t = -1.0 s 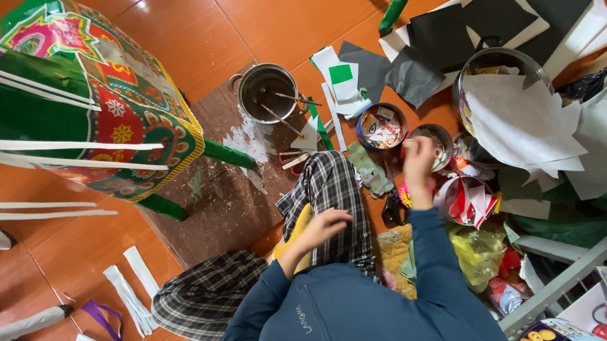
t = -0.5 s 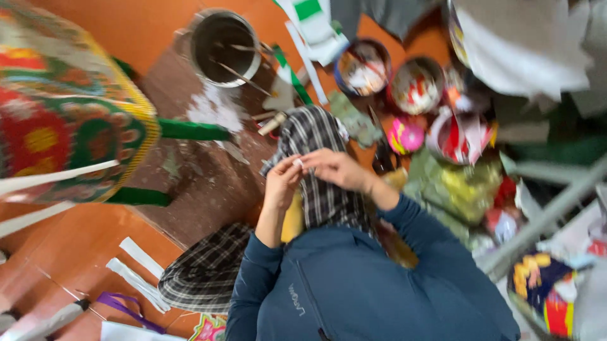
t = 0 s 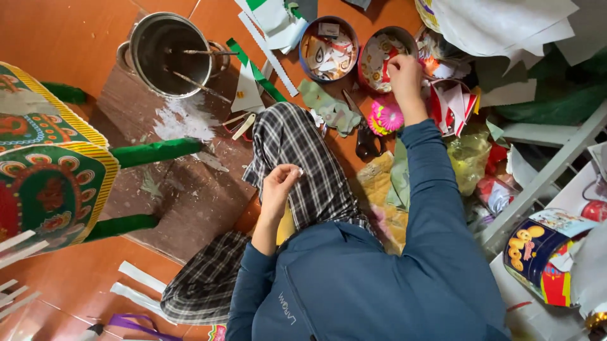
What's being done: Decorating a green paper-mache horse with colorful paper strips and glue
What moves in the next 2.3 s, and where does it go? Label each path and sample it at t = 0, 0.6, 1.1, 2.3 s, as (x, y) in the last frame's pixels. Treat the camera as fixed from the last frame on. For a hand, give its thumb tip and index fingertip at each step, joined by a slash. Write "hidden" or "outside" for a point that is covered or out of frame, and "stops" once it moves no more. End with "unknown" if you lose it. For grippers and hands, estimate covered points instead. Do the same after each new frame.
small white paper cutout: (300, 172) (292, 165) (292, 154) (290, 153)
left hand: (295, 172)/(298, 168) (285, 162)/(294, 161) (283, 151)/(292, 148) (281, 150)/(290, 146)
right hand: (389, 65)/(389, 63) (380, 52)/(378, 50) (380, 40)/(377, 37) (380, 47)/(381, 34)

